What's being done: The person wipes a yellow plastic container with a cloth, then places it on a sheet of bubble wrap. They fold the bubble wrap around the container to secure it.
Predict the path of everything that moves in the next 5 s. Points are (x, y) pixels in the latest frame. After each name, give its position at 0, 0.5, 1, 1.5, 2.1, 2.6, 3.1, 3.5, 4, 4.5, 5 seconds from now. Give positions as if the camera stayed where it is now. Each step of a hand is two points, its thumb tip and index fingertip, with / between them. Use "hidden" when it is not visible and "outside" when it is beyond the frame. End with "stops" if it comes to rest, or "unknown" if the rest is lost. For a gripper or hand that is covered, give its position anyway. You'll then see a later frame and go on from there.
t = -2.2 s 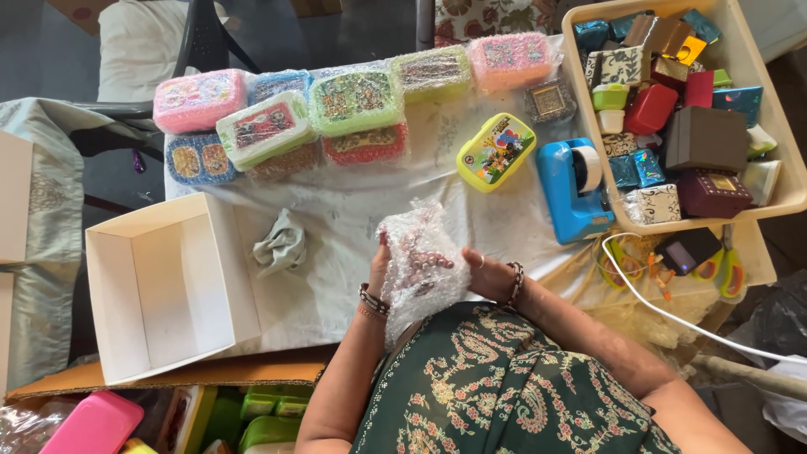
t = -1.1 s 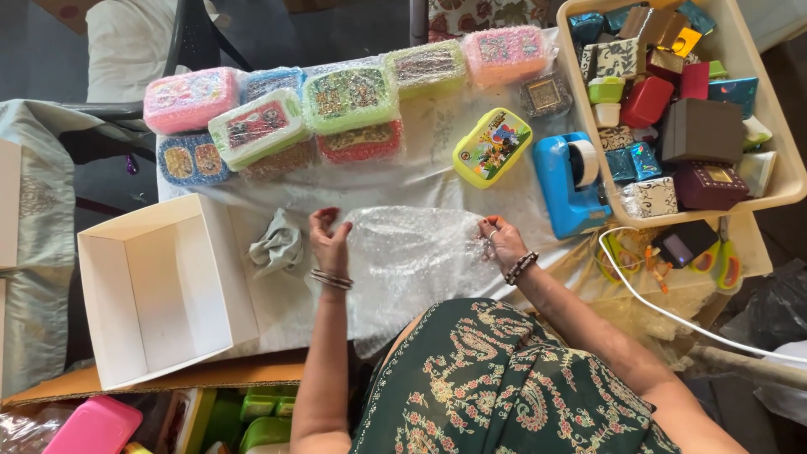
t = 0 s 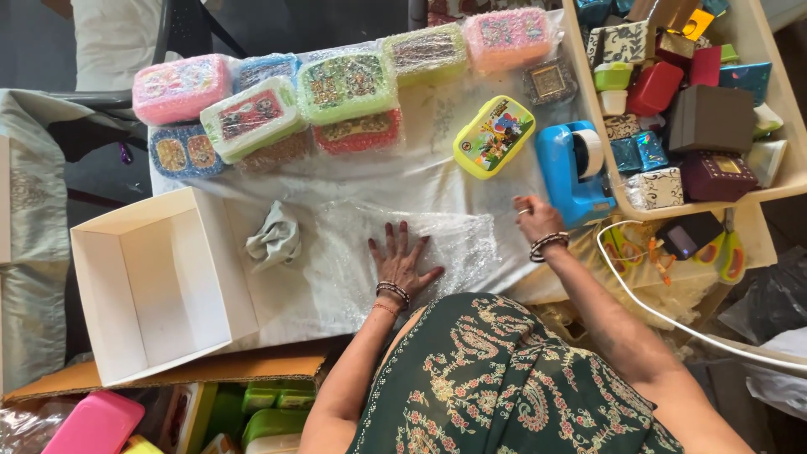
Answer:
clear bubble wrap sheet: (416, 259) (414, 259) (412, 259) (414, 259) (408, 259) (398, 263) (398, 261) (396, 261) (397, 259) (396, 258) (393, 245)
left hand: (443, 271)/(425, 235) (443, 270)/(423, 238) (445, 270)/(422, 236) (442, 269)/(410, 225) (439, 273)/(411, 225) (399, 265)/(374, 231) (429, 265)/(410, 232) (435, 276)/(414, 238) (436, 276)/(416, 237) (436, 274)/(416, 237) (425, 250)/(399, 220)
right hand: (512, 201)/(518, 205) (487, 211)/(490, 224) (480, 258)/(476, 256) (501, 254)/(506, 260) (433, 268)/(420, 244) (441, 256)/(432, 227) (441, 257)/(433, 228) (442, 255)/(433, 225) (442, 255)/(434, 227) (453, 232)/(455, 205) (447, 185)/(437, 175)

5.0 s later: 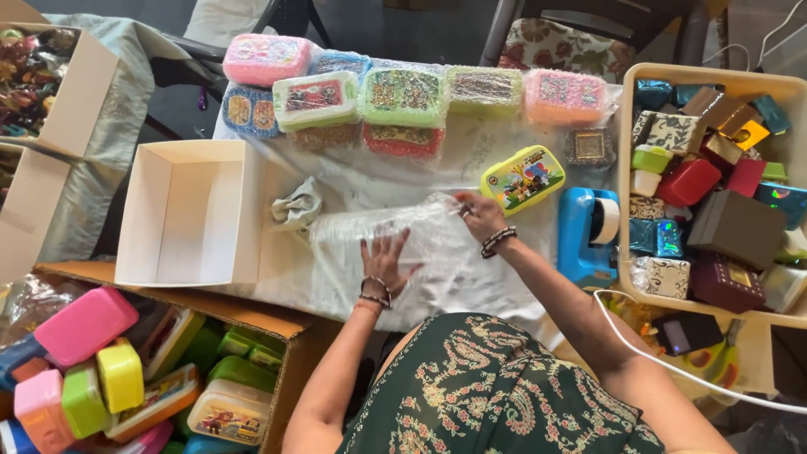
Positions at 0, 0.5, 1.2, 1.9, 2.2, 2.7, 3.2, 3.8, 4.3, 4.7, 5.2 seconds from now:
clear bubble wrap sheet: (393, 250) (372, 249) (358, 231) (386, 264) (395, 260) (411, 258) (419, 237) (419, 266) (424, 266) (426, 266) (427, 258)
left hand: (422, 264)/(407, 229) (386, 257)/(363, 249) (430, 221)/(389, 196) (291, 255)/(298, 248) (418, 265)/(394, 238) (440, 285)/(423, 252) (427, 270)/(432, 243) (454, 283)/(443, 242) (459, 294)/(446, 242) (456, 293)/(443, 243) (404, 246)/(387, 218)
right hand: (460, 210)/(454, 198) (463, 256)/(455, 247) (464, 276)/(454, 276) (473, 279)/(464, 279) (486, 278)/(477, 272) (447, 233)/(453, 206) (483, 181)/(485, 178) (474, 265)/(455, 241) (470, 259)/(466, 240) (466, 287)/(457, 255) (469, 285)/(460, 258)

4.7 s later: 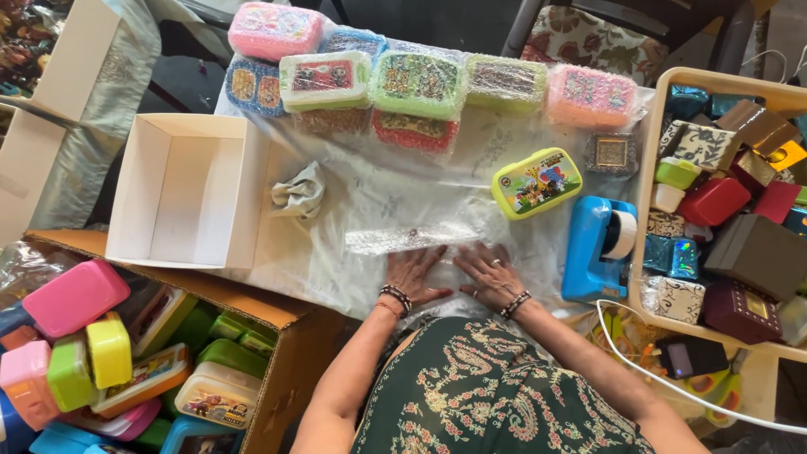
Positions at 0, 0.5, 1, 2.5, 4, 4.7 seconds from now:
clear bubble wrap sheet: (422, 265) (424, 256) (436, 264) (436, 249) stops
left hand: (450, 295)/(442, 242) (402, 242)/(387, 211) (455, 286)/(438, 242) (447, 257)/(440, 224) (456, 272)/(450, 236) (419, 257)/(407, 224)
right hand: (461, 290)/(456, 257) (465, 289)/(459, 259) (460, 279)/(466, 262) (454, 258)/(454, 224) (457, 255)/(456, 223) (418, 275)/(418, 236)

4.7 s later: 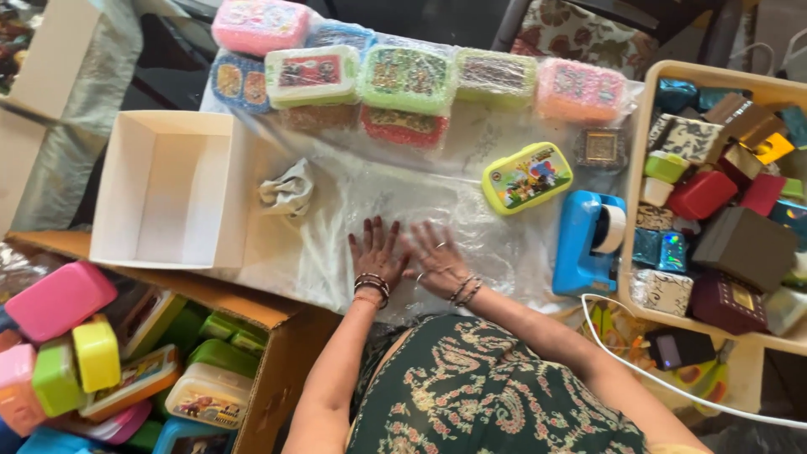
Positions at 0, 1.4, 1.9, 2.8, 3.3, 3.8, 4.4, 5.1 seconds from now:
clear bubble wrap sheet: (422, 246) (436, 241) (427, 244) (420, 248) (421, 259) (442, 254) (451, 249) (439, 245)
left hand: (408, 254)/(396, 220) (482, 230)/(488, 196) (469, 242)/(466, 207) (402, 245)/(383, 215) (402, 247)/(381, 224) (415, 252)/(418, 236) (450, 254)/(443, 220) (446, 269)/(444, 232)
right hand: (408, 272)/(407, 233) (467, 253)/(479, 218) (466, 251)/(476, 216) (417, 271)/(430, 229) (453, 275)/(464, 244) (475, 267)/(490, 238) (476, 265)/(490, 231) (520, 202)/(502, 164)

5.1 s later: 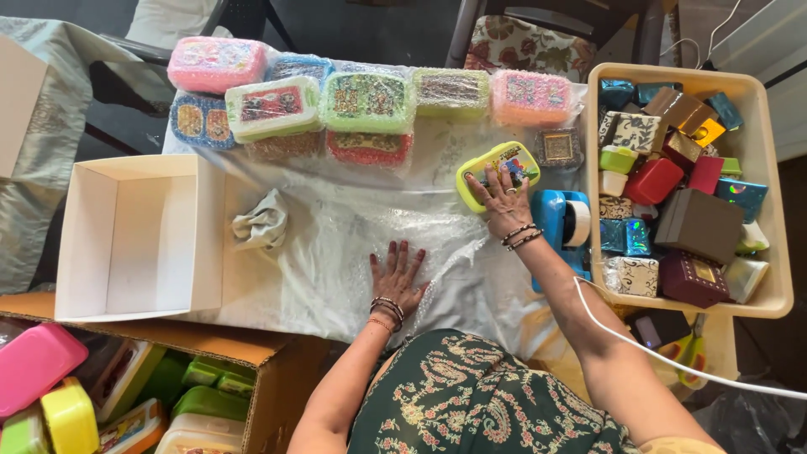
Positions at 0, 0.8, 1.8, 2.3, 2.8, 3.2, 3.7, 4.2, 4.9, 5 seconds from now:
clear bubble wrap sheet: (419, 261) (416, 260) (399, 266) (402, 267) (408, 265) (425, 266) stops
yellow plastic container with cartoon lid: (497, 175) (525, 152) (463, 198) (474, 194) (422, 241) (491, 188) (417, 251) (423, 262) stops
left hand: (428, 284)/(422, 248) (431, 281)/(422, 247) (429, 281)/(416, 250) (458, 304)/(458, 267) (456, 320)/(465, 290) (457, 322)/(468, 291) (458, 315)/(465, 293) (455, 303)/(457, 301) (405, 329)/(404, 314) (404, 316)/(404, 312)
right hand: (491, 210)/(469, 176) (528, 171)/(523, 145) (466, 224)/(481, 196) (478, 218)/(501, 191) (441, 254)/(456, 223) (489, 215)/(519, 190) (444, 261)/(459, 236) (452, 275)/(471, 257) (433, 285)/(423, 259) (432, 285)/(424, 258)

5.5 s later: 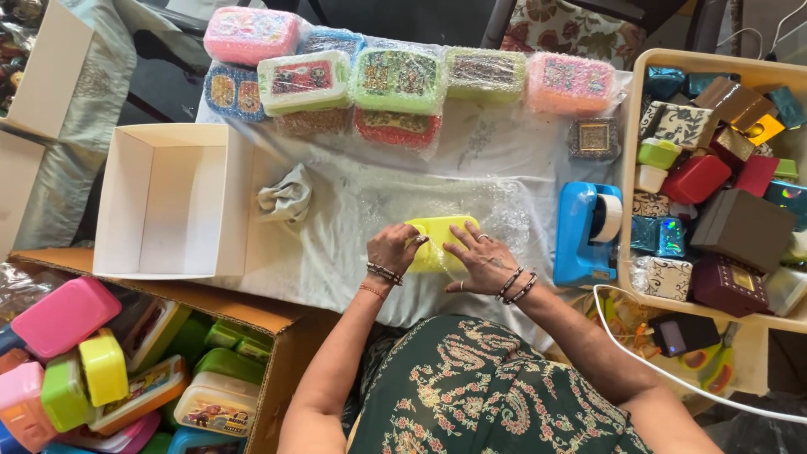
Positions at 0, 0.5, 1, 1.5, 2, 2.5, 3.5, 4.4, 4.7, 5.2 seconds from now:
left hand: (425, 239)/(415, 238) (415, 234)/(417, 227) (450, 263)/(448, 227) (450, 261)/(448, 226) (452, 259)/(447, 227) (451, 257)/(445, 230) (446, 239)/(442, 226) (446, 240)/(442, 227) (445, 239)/(442, 227) (430, 274)/(413, 219)
right hand: (448, 289)/(445, 245) (462, 248)/(466, 248) (469, 248)/(468, 238) (485, 266)/(492, 253) (493, 231)/(502, 222) (454, 263)/(464, 214) (463, 245)/(466, 215) (437, 268)/(461, 210) (441, 252)/(460, 214) (448, 234)/(458, 219)

